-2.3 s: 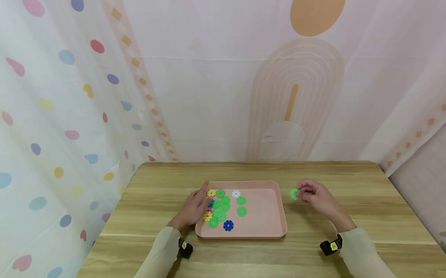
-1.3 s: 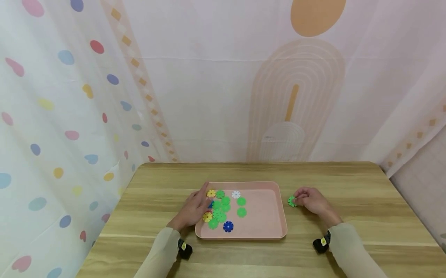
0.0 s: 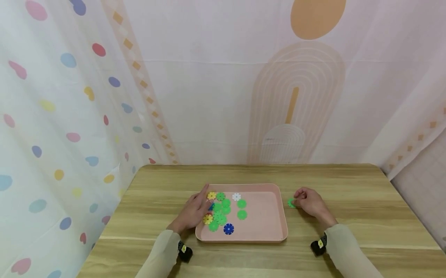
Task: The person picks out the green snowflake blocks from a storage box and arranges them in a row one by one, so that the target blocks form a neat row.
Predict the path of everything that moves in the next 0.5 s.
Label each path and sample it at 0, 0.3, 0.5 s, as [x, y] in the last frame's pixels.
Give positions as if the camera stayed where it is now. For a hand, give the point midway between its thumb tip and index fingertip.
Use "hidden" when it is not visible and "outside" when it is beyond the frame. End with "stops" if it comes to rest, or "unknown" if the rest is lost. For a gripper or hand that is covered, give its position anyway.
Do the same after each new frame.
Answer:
right hand: [283, 199] [282, 196] [276, 191]

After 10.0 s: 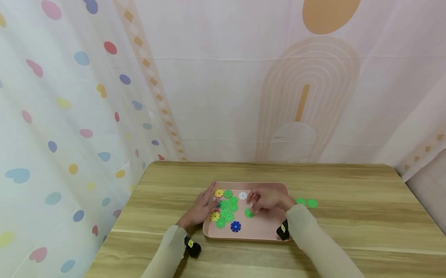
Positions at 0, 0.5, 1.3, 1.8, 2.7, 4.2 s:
green snowflake block: [249, 212] [249, 212] [251, 211] [251, 210] [250, 208] [283, 193]
right hand: [240, 206] [238, 211] [239, 211] [240, 209] [240, 204] [273, 190]

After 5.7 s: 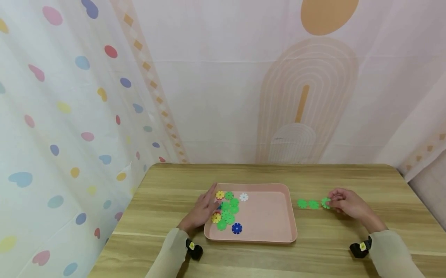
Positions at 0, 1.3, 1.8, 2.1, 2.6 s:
right hand: [315, 200] [315, 203] [315, 202] [315, 197] [286, 185]

